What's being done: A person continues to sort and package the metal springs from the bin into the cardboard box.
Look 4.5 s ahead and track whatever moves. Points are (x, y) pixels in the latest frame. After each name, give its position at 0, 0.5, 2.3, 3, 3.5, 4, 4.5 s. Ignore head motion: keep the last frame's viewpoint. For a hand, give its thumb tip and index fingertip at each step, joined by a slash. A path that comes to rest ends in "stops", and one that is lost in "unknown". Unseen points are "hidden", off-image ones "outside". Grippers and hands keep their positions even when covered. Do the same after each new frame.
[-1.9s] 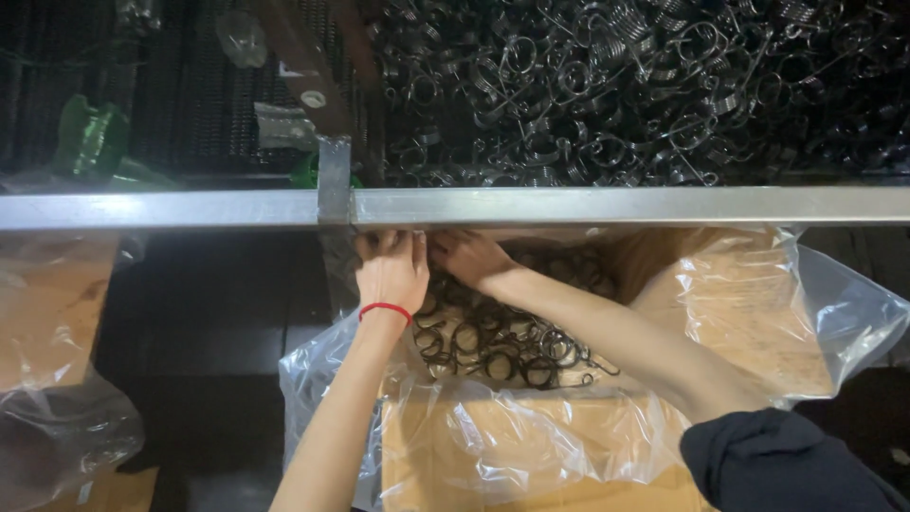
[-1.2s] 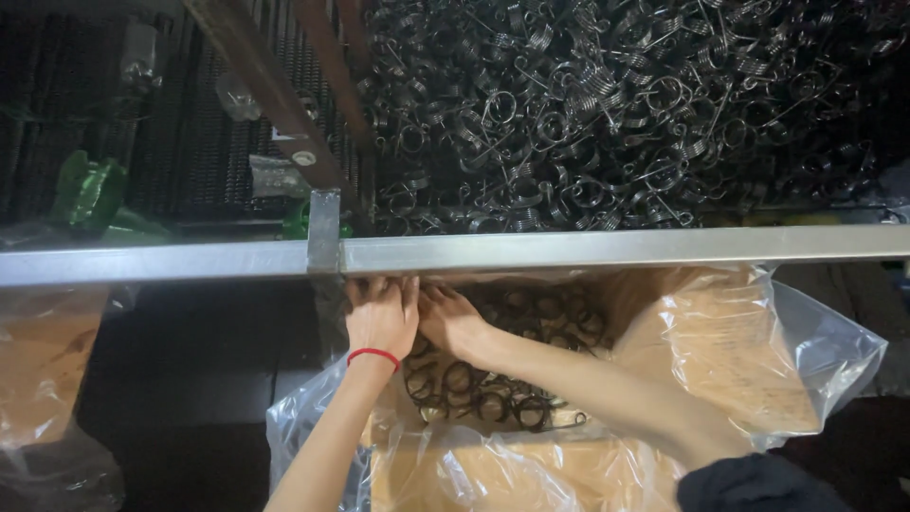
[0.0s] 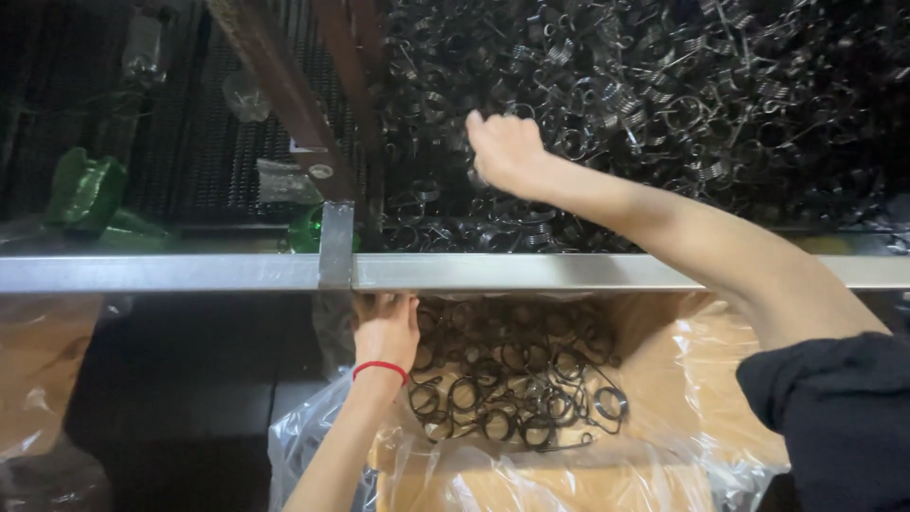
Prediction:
tangled clump of metal springs: hidden (547, 208) (565, 122) hidden hidden hidden hidden
dark metal torsion spring: hidden hidden hidden hidden hidden (419, 150) (613, 332)
left hand: (415, 303)/(409, 302) (420, 309)/(414, 301) (421, 310)/(412, 307) (412, 308)/(407, 313) (411, 314)/(406, 316) (420, 323)/(414, 317) (427, 316)/(419, 315)
right hand: (490, 152)/(481, 120) (583, 201)/(578, 185) (646, 47)/(655, 35) (421, 225)/(409, 214) (415, 235)/(414, 224) (440, 96)/(460, 88) (579, 296)/(589, 319)

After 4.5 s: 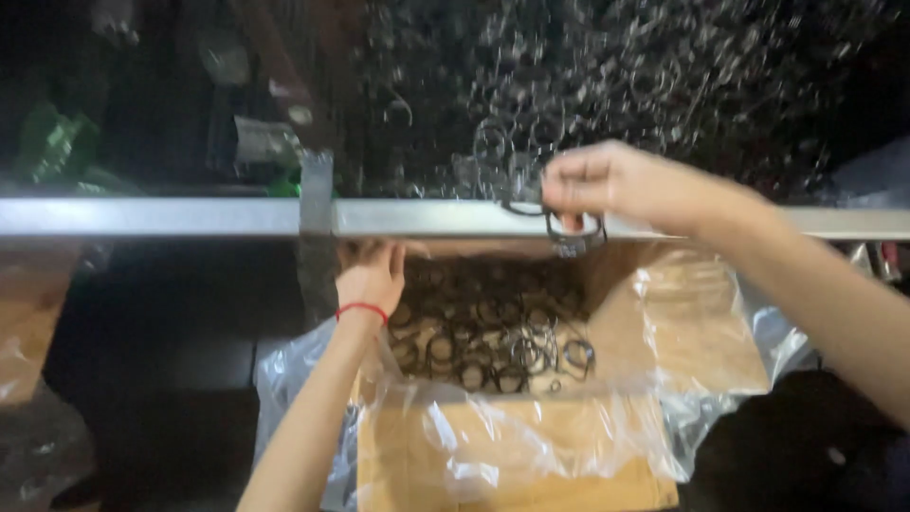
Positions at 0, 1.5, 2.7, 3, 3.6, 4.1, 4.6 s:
bunch of interlocked torsion springs: hidden hidden hidden hidden (395, 48) (509, 48) (562, 62)
left hand: (400, 252)/(393, 252) (396, 233)/(384, 242) (391, 263)/(394, 240) (384, 273)/(385, 266) (382, 242)/(375, 241) (385, 244)/(377, 229) (423, 259)/(409, 249)
right hand: (536, 192)/(546, 219) (409, 302)/(412, 301) (398, 55)/outside (382, 41)/(371, 27) (428, 34)/(401, 37) outside (592, 23)/(569, 6)

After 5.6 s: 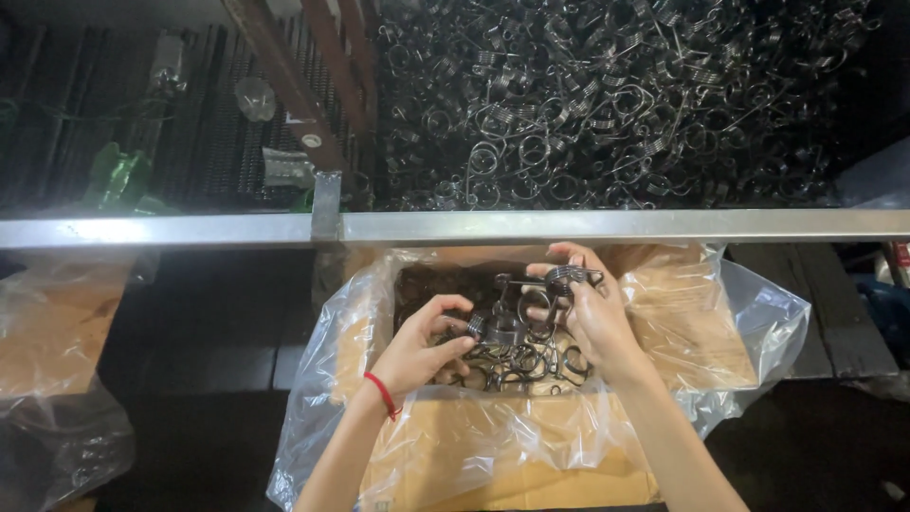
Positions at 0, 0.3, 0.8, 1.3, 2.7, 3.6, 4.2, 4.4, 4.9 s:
bunch of interlocked torsion springs: (520, 309) (521, 311) (541, 288) (523, 293) (517, 303) (547, 286) (542, 291) (530, 286) hidden
left hand: (470, 345)/(468, 307) (476, 354)/(476, 313) (490, 318)/(479, 292) (486, 322)/(487, 306) (443, 326)/(454, 302) (426, 319)/(434, 313) (530, 320)/(529, 310) (508, 284)/(512, 280) (473, 336)/(480, 330)
right hand: (577, 255)/(555, 247) (568, 260)/(542, 254) (590, 243)/(572, 235) (549, 265)/(532, 259) (537, 311)/(548, 274) (548, 260)/(536, 252) (551, 276)/(549, 255) (556, 289)/(552, 278) (538, 287)/(533, 281)

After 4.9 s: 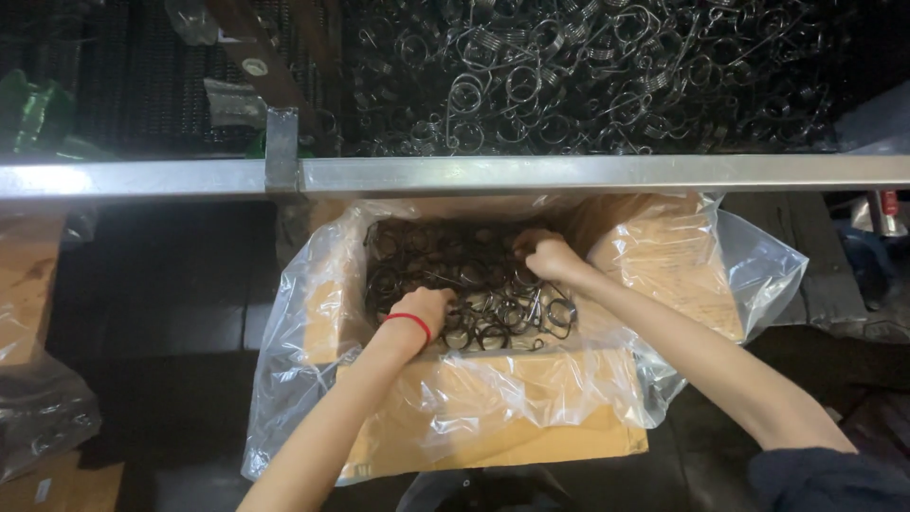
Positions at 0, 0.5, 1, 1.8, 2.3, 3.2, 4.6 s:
left hand: (446, 308)/(454, 300) (396, 283)/(402, 285) (399, 301)/(410, 279) (418, 310)/(424, 291) (421, 310)/(424, 291) (405, 238)/(390, 231) (420, 243)/(400, 237)
right hand: (515, 255)/(510, 248) (478, 292)/(479, 285) (496, 266)/(489, 264) (509, 270)/(510, 260) (499, 290)/(490, 256) (372, 54)/(380, 44) (553, 21)/(556, 32)

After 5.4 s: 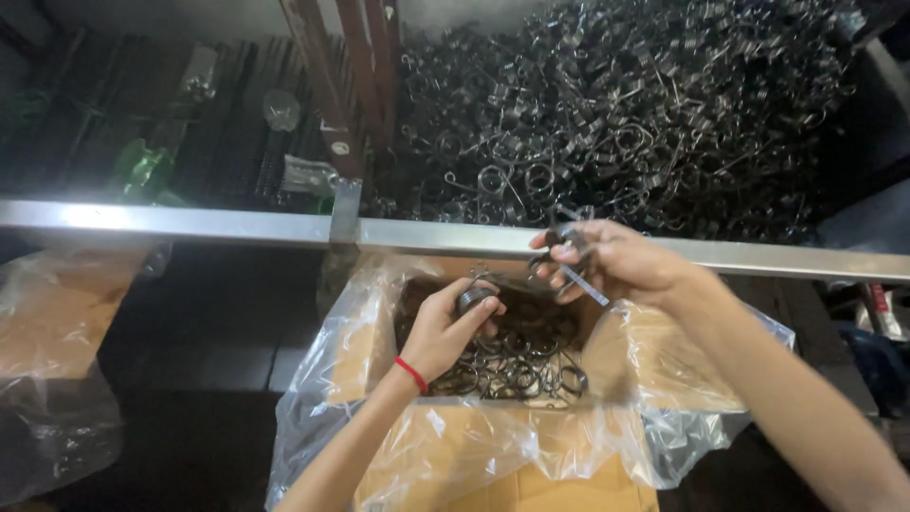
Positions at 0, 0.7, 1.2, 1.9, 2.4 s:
small bunch of torsion springs: (566, 259) (547, 345) (520, 338) (515, 215) hidden
dark metal torsion spring: (476, 299) (449, 342) (458, 352) hidden hidden
left hand: (498, 299)/(502, 289) (449, 337)/(446, 335) (456, 334)/(452, 330) (438, 303)/(438, 300) (425, 303)/(424, 300)
right hand: (551, 253)/(536, 248) (531, 352)/(523, 341) (519, 335)/(512, 329) (525, 197)/(511, 202) (422, 172)/(424, 180)

